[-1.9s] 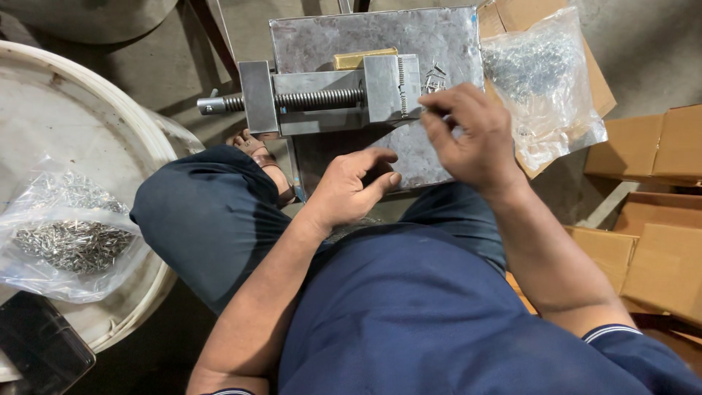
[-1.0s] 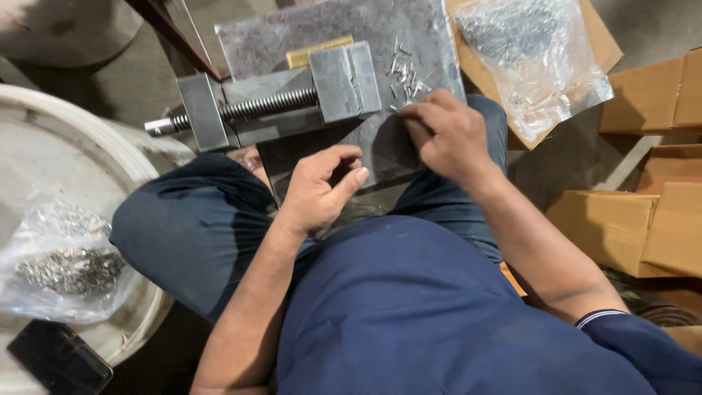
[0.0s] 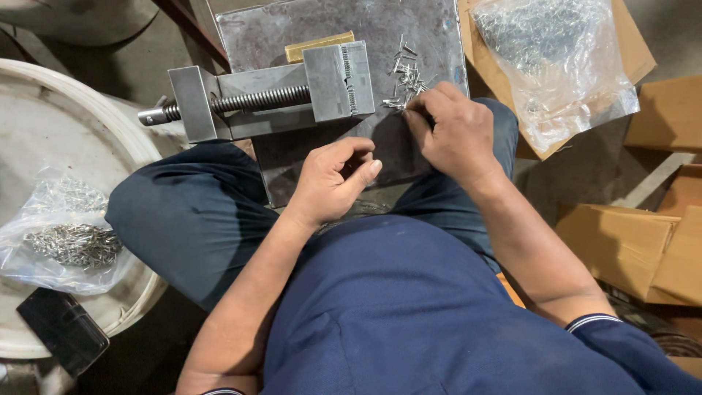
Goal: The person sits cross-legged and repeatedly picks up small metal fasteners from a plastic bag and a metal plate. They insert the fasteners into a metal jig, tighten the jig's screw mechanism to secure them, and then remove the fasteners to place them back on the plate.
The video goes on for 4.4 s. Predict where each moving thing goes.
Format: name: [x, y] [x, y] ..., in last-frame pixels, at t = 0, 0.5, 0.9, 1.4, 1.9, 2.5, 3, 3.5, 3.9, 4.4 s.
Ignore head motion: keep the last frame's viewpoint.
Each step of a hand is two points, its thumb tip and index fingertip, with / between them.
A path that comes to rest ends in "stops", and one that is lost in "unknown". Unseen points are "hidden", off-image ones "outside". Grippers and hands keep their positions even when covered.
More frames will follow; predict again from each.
small metal pin: [405, 108] [430, 108] [402, 148] [392, 138] [380, 104] [379, 98] [375, 100] hidden hidden hidden
small metal pin: hidden hidden hidden hidden hidden hidden hidden hidden [428, 116] [416, 123]
left hand: [377, 166]/[373, 149] [383, 168]/[378, 153] [385, 163]/[387, 143] [381, 159]/[386, 152] [390, 165]/[392, 146] [390, 167]/[394, 146] [390, 166]/[392, 146] [384, 169]/[383, 150] [379, 168]/[380, 151] [382, 168]/[383, 143]
right hand: [407, 113]/[413, 107] [431, 110]/[435, 110] [420, 138]/[419, 147] [391, 136]/[398, 131] [388, 105]/[390, 101] [387, 98]/[389, 95] [386, 100]/[384, 92] [446, 119]/[447, 111] [429, 122]/[431, 112] [424, 128]/[426, 120]

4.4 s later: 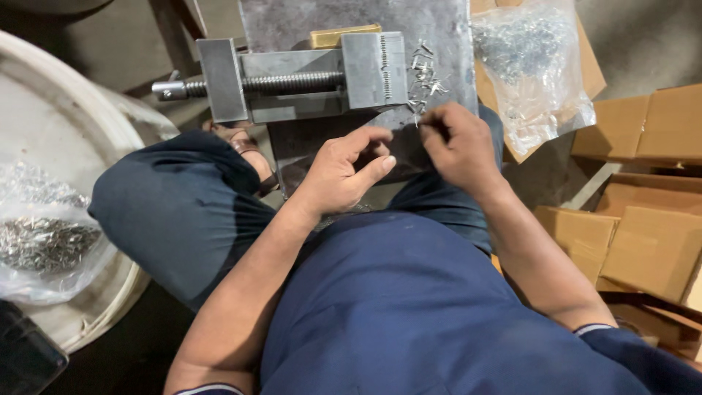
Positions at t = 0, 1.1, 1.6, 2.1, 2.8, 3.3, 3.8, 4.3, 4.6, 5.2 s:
small metal pin: [418, 122] [397, 98] [393, 97] hidden hidden hidden hidden hidden hidden hidden
small metal pin: hidden hidden hidden [415, 123] [400, 145] [403, 135] [400, 97] [395, 96] [394, 95] hidden
left hand: [392, 162]/[391, 138] [395, 159]/[395, 145] [398, 162]/[397, 144] [393, 163]/[387, 149] [391, 153]/[389, 156] [393, 154]/[391, 152] [399, 161]/[399, 143] stops
right hand: [426, 127]/[428, 120] [405, 98]/[411, 92] [402, 98]/[403, 93] [422, 128]/[418, 118] [415, 141]/[412, 146] [408, 134]/[413, 131] [409, 96]/[414, 93] [403, 99]/[406, 95] [402, 97]/[406, 95] [430, 97]/[432, 87]

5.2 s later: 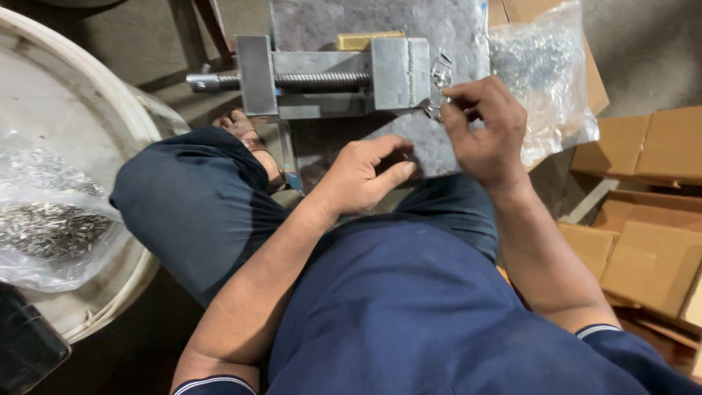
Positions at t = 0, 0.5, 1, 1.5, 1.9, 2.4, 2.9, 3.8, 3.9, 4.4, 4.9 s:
small metal pin: hidden [428, 111] [426, 114] [430, 128] [420, 155] [403, 153] [415, 102] [415, 100] hidden hidden hidden
left hand: [411, 169]/[410, 148] [404, 168]/[401, 151] [407, 170]/[404, 152] [407, 172]/[405, 152] [410, 162]/[406, 153] [397, 152]/[395, 162] [406, 159]/[407, 147] [412, 165]/[412, 148] [411, 165]/[411, 145] [407, 166]/[407, 133] [406, 167]/[407, 139]
right hand: [446, 104]/[448, 95] [432, 118]/[431, 106] [427, 120]/[435, 116] [431, 131]/[440, 131] [425, 147]/[433, 142] [408, 159]/[411, 151] [426, 107]/[430, 104] [423, 103]/[423, 93] [431, 101]/[431, 91] [437, 135]/[434, 121] [436, 125]/[439, 121]

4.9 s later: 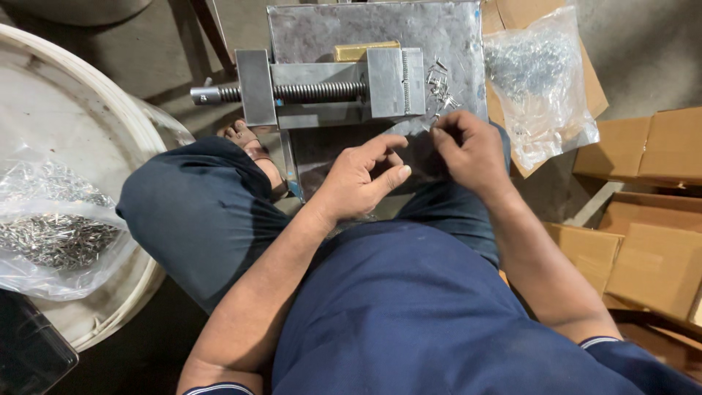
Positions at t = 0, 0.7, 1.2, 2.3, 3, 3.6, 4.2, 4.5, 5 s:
small metal pin: [432, 126] [418, 132] hidden hidden hidden hidden hidden hidden hidden
left hand: [405, 173]/[405, 146] [318, 172]/[316, 168] [170, 97]/[165, 85] [195, 88]/[130, 42] [226, 52]/[208, 89] [243, 64]/[222, 102] [241, 60]/[219, 100] [236, 59]/[220, 102] [218, 64]/[222, 66]
right hand: [434, 132]/[437, 128] [418, 141]/[429, 117] [371, 136]/[407, 10] [371, 129]/[390, 23] [331, 147]/[324, 1] [403, 152]/[429, 90] [397, 149]/[421, 97] [399, 148]/[423, 95] [397, 140]/[417, 94]

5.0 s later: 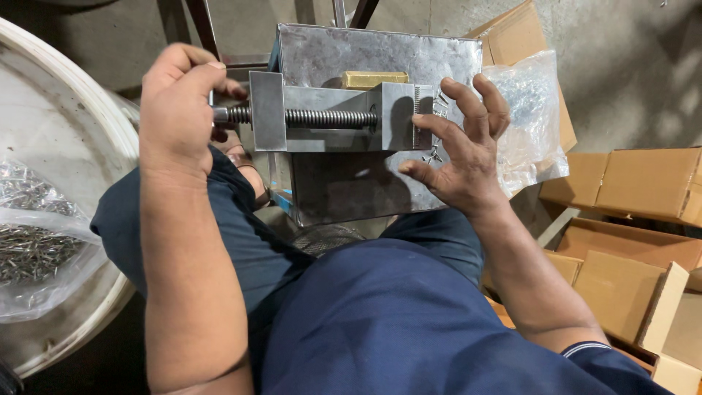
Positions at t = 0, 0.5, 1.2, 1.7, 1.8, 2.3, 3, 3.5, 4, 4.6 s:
steel screw vise jig: [335, 115] [330, 111] [328, 110] [330, 110] [331, 111] [331, 110] [330, 108] [323, 109] [322, 108] [331, 112]
left hand: [216, 72]/[220, 75] [193, 44]/[203, 60] [191, 76]/[209, 91] [213, 74]/[212, 85] [218, 76]/[208, 83] [222, 79]/[193, 80] [195, 73]/[200, 82] [185, 73]/[187, 86] [191, 74]/[188, 82] [202, 78]/[196, 89]
right hand: [395, 166]/[418, 123] [390, 149]/[414, 115] [389, 148]/[416, 106] [390, 147]/[415, 113] [389, 147]/[414, 112] [392, 148]/[414, 113] [391, 155]/[424, 98] [441, 170]/[442, 162] [426, 172]/[421, 163] [440, 168]/[436, 169]

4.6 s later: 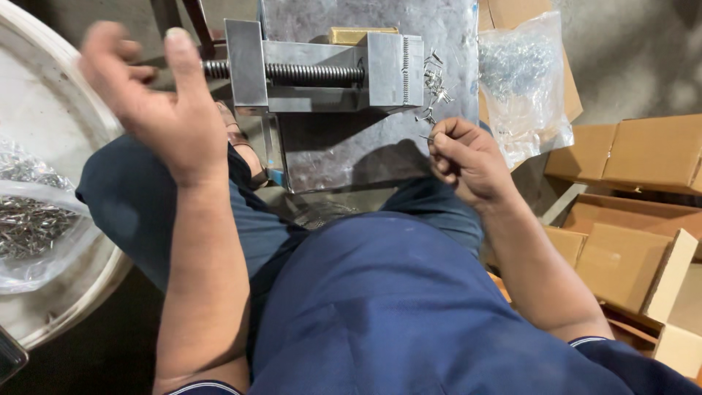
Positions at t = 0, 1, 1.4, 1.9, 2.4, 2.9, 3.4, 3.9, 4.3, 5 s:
small metal pin: [426, 137] [414, 122] [412, 72] [411, 71] [412, 70] [412, 70] [411, 69] [431, 144] hidden hidden
left hand: [185, 41]/[179, 53] [387, 162]/[393, 160] [395, 167]/[394, 150] [397, 171]/[397, 152] [398, 170]/[397, 151] [392, 174]/[390, 150] [387, 169]/[383, 143] [169, 107]/[166, 118] [173, 93]/[151, 69] [174, 97]/[146, 15]
right hand: [436, 137]/[433, 138] [413, 121]/[419, 118] [420, 70]/[424, 70] [418, 70]/[422, 70] [420, 69]/[425, 69] [420, 71]/[425, 70] [422, 69]/[427, 69] [436, 145]/[436, 138] [411, 139]/[444, 73] [379, 117]/[411, 2]

